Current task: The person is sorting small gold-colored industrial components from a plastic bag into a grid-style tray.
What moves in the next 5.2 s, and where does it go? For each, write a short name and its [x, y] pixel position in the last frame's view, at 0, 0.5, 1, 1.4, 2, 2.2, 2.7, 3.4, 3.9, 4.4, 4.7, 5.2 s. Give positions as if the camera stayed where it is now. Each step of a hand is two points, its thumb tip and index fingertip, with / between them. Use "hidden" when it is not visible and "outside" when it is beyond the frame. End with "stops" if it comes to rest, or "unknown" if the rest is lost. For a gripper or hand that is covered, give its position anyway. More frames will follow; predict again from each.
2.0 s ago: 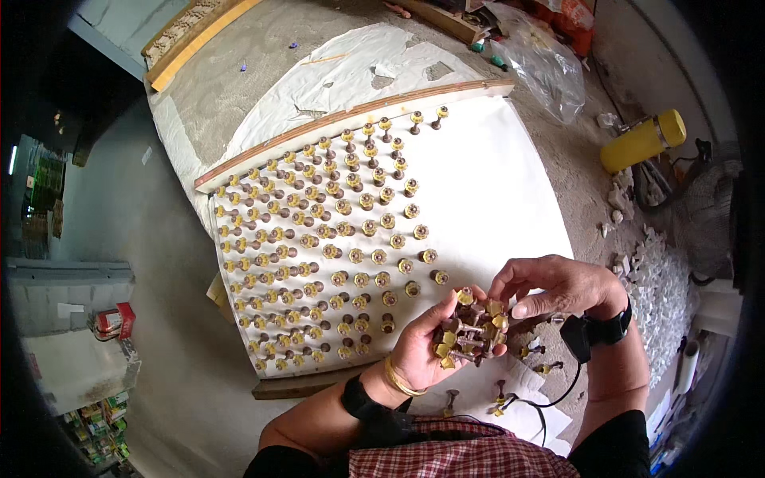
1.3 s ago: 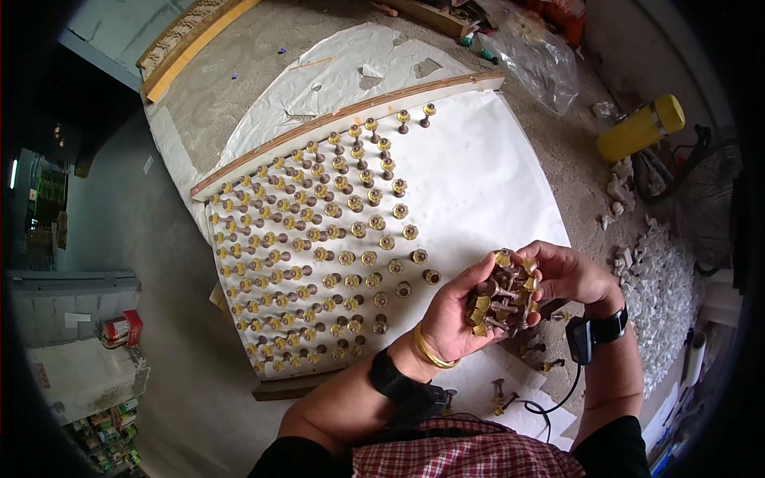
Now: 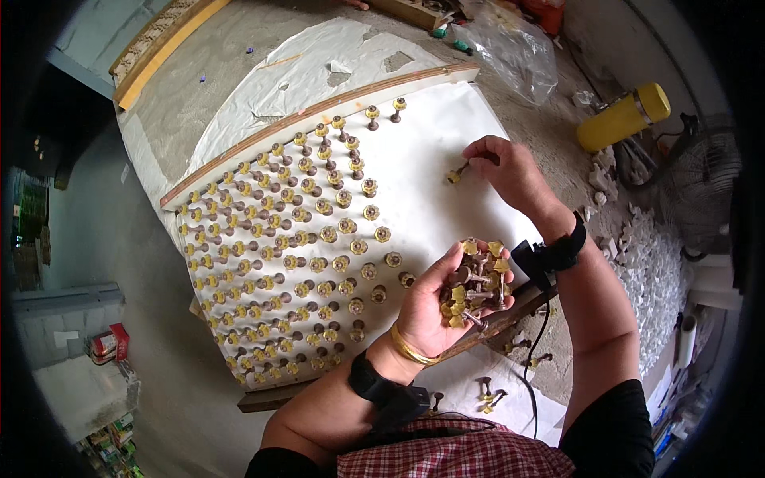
gold-capped brown component: [457, 174] [464, 145] [418, 103] stops
gold-capped brown component: hidden hidden hidden hidden [503, 238] [501, 210] [442, 98] stops
gold-capped brown component: hidden hidden hidden hidden hidden hidden hidden hidden [484, 241] [485, 115] [456, 96] [460, 94]
right hand: [476, 164]/[471, 156] [472, 150]/[472, 144] [422, 107]/[428, 103] [445, 107]/[449, 95] [501, 254]/[491, 232] [507, 218]/[500, 200] [445, 95]/[446, 86] [471, 222]/[456, 206] [489, 247]/[480, 236] [497, 108]/[494, 102] [459, 89]/[459, 84] [480, 94]/[481, 87]

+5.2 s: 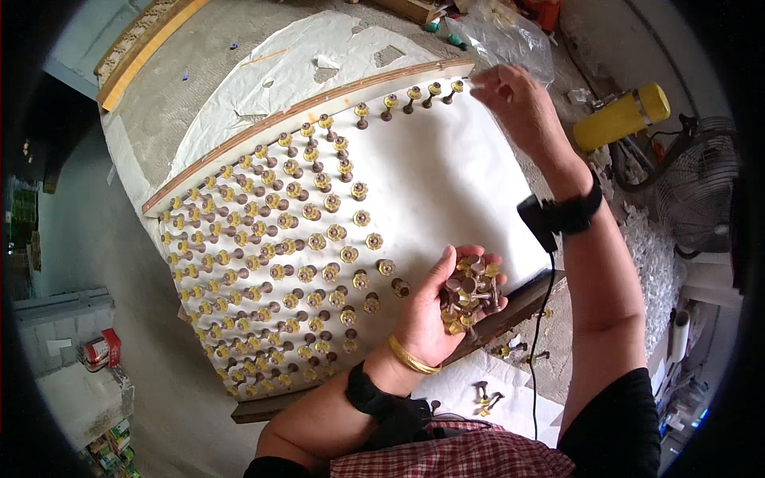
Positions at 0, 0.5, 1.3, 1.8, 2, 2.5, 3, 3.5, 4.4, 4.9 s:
handful of gold and brown components: [470, 293] [480, 318] [475, 313] [473, 320] [469, 326] [468, 310] [466, 307] [466, 304] [466, 296] [467, 305]
gold-capped brown component: hidden hidden hidden hidden hidden [500, 271] [479, 84] [470, 87] stops
gold-capped brown component: hidden hidden hidden hidden hidden hidden hidden hidden [483, 265] [453, 161]
left hand: [445, 251]/[480, 252] [438, 242]/[501, 253] [436, 246]/[492, 253] [479, 265]/[493, 275] [482, 276]/[495, 281] [462, 258]/[484, 268] [456, 260]/[479, 265] [455, 263]/[478, 260] [450, 254]/[470, 249] [458, 259]/[473, 254]
right hand: [475, 91]/[476, 83] [470, 290]/[459, 277] [475, 275]/[471, 257] [490, 280]/[498, 261] [492, 293]/[504, 270] [487, 276]/[484, 263] [477, 88]/[481, 92] [472, 90]/[477, 81] [488, 245]/[483, 238] [442, 172]/[442, 167]

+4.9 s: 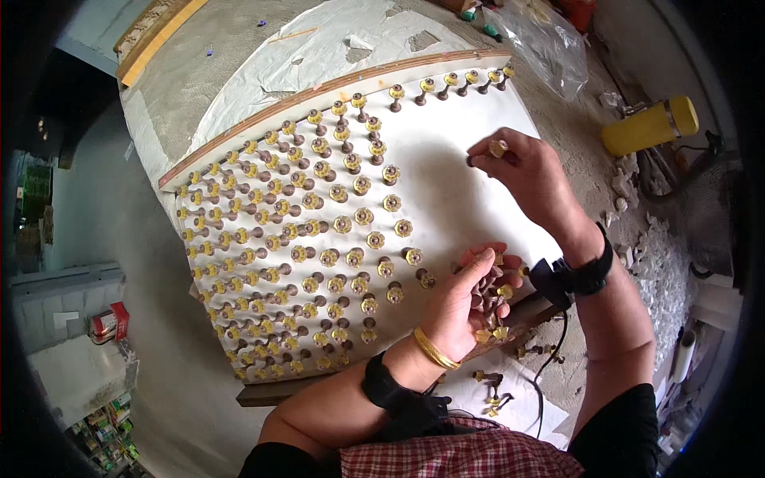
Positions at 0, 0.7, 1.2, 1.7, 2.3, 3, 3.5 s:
gold-capped brown component: [491, 151] [402, 116] stops
gold-capped brown component: hidden hidden hidden [505, 253] [515, 238] [434, 108] [430, 110]
right hand: [478, 162]/[477, 156] [405, 124]/[412, 116] [503, 256]/[483, 229] [510, 264]/[497, 245] [515, 259]/[507, 244] [434, 115]/[441, 110] [479, 163]/[477, 155]

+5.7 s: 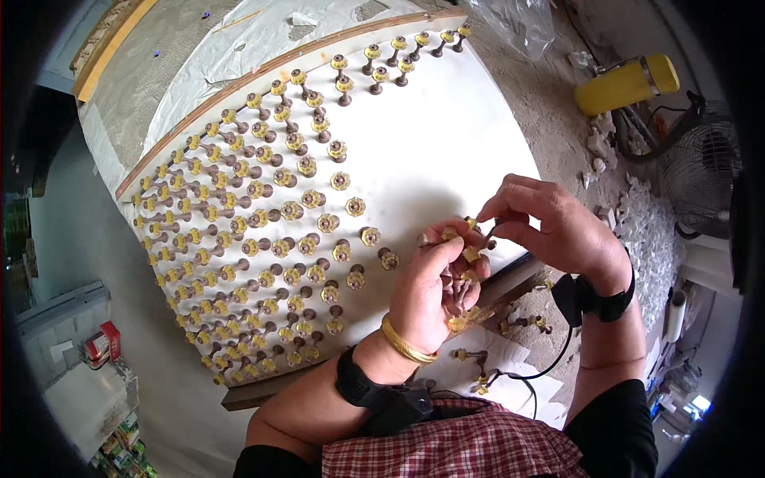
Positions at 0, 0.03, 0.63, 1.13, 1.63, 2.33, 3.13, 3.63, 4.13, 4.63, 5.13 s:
handful of gold and brown components: [460, 281] [462, 279] [464, 285] [464, 284] [465, 289] [465, 290] [475, 310] [468, 304] [467, 302] [465, 299] [458, 296]
gold-capped brown component: hidden hidden [445, 70] [429, 63] stops
gold-capped brown component: hidden hidden hidden hidden [486, 220] [462, 67] [453, 59] stops
gold-capped brown component: hidden hidden hidden hidden hidden hidden [468, 239] [488, 123] [492, 64] [477, 57] [474, 57]
left hand: [453, 238]/[467, 230] [452, 238]/[466, 230] [462, 240]/[481, 229] [462, 236]/[485, 227] [456, 231]/[485, 242] [471, 248]/[481, 234] [485, 257]/[506, 268] [474, 245]/[495, 247] [477, 261]/[487, 249] [470, 243]/[487, 235] [447, 235]/[469, 232]
right hand: [500, 238]/[496, 224] [501, 236]/[496, 224] [440, 75]/[445, 74] [460, 85]/[462, 77] [492, 230]/[479, 207] [463, 72]/[466, 67] [471, 250]/[450, 234] [496, 244]/[487, 238] [484, 67]/[488, 70] [477, 67]/[484, 62] [474, 256]/[462, 238]

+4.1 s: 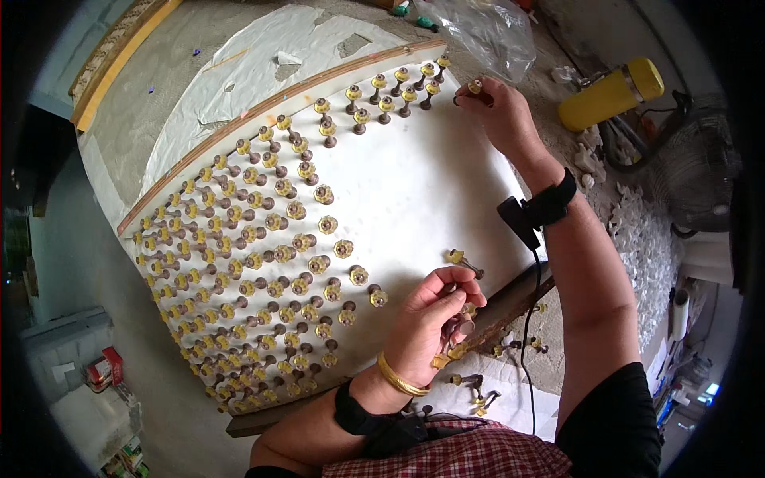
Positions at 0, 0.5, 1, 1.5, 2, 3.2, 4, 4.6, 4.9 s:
handful of gold and brown components: [454, 331] [452, 328] [445, 326] [443, 331] [448, 318] [438, 330] [440, 334] [444, 312] [444, 311]
gold-capped brown component: [470, 91] [455, 86] stops
gold-capped brown component: hidden hidden [450, 297] [455, 287] [474, 257] [339, 154] stops
gold-capped brown component: hidden hidden hidden hidden hidden [456, 267] [376, 141] [368, 145] [368, 145]
left hand: [462, 291]/[472, 278] [453, 275]/[470, 265] [431, 269]/[453, 263] [434, 265]/[454, 253] [441, 270]/[458, 259] [431, 262]/[441, 266] [426, 265]/[444, 268] [423, 263]/[444, 266] [426, 269]/[446, 269]
right hand: [463, 95]/[467, 97] [456, 95]/[463, 88] [458, 287]/[444, 272] [467, 290]/[457, 279] [475, 263]/[481, 248] [455, 241]/[444, 220] [383, 146]/[386, 139] [474, 331]/[448, 308] [471, 344]/[454, 326]

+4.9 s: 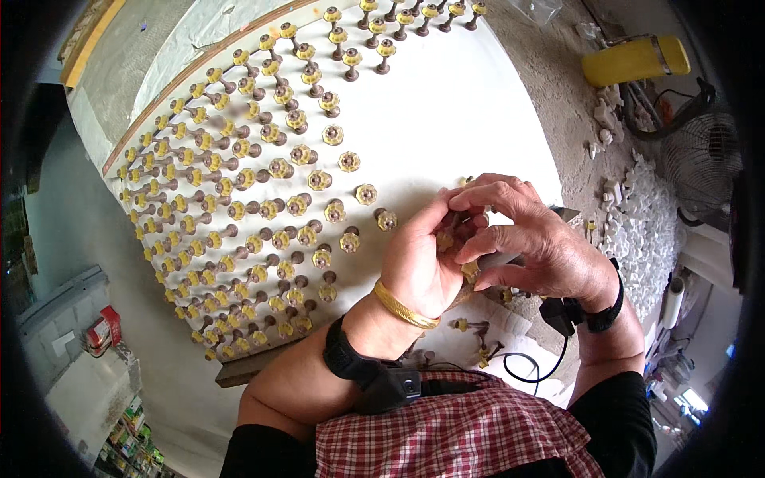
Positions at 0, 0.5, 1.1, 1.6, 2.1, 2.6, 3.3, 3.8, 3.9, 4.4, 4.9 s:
handful of gold and brown components: [457, 245] [474, 243] [468, 257] [471, 256] [472, 253] hidden hidden hidden hidden hidden hidden
gold-capped brown component: hidden [495, 189] [425, 46] [415, 47] stops
gold-capped brown component: hidden hidden [470, 186] [469, 186] [478, 186] [466, 112] [446, 39] stops
gold-capped brown component: hidden hidden hidden hidden hidden [463, 268] [484, 246] [493, 219] [491, 208] [469, 189] [472, 40]
left hand: [439, 196]/[461, 197] [459, 196]/[482, 189] [463, 192]/[490, 197] [460, 199]/[479, 197] [465, 197]/[482, 201] [452, 193]/[470, 210] [474, 219]/[485, 191] [464, 202]/[479, 189] [462, 202]/[481, 192] [446, 192]/[475, 185] [456, 201]/[485, 195]
right hand: [486, 284]/[470, 260] [497, 199]/[487, 180] [428, 55]/[432, 46] [423, 52]/[422, 42] [423, 54]/[420, 43] [482, 197]/[475, 186] [446, 48]/[452, 43] [437, 54]/[443, 50] [440, 54]/[446, 48] [472, 215]/[465, 191] [475, 47]/[478, 44]

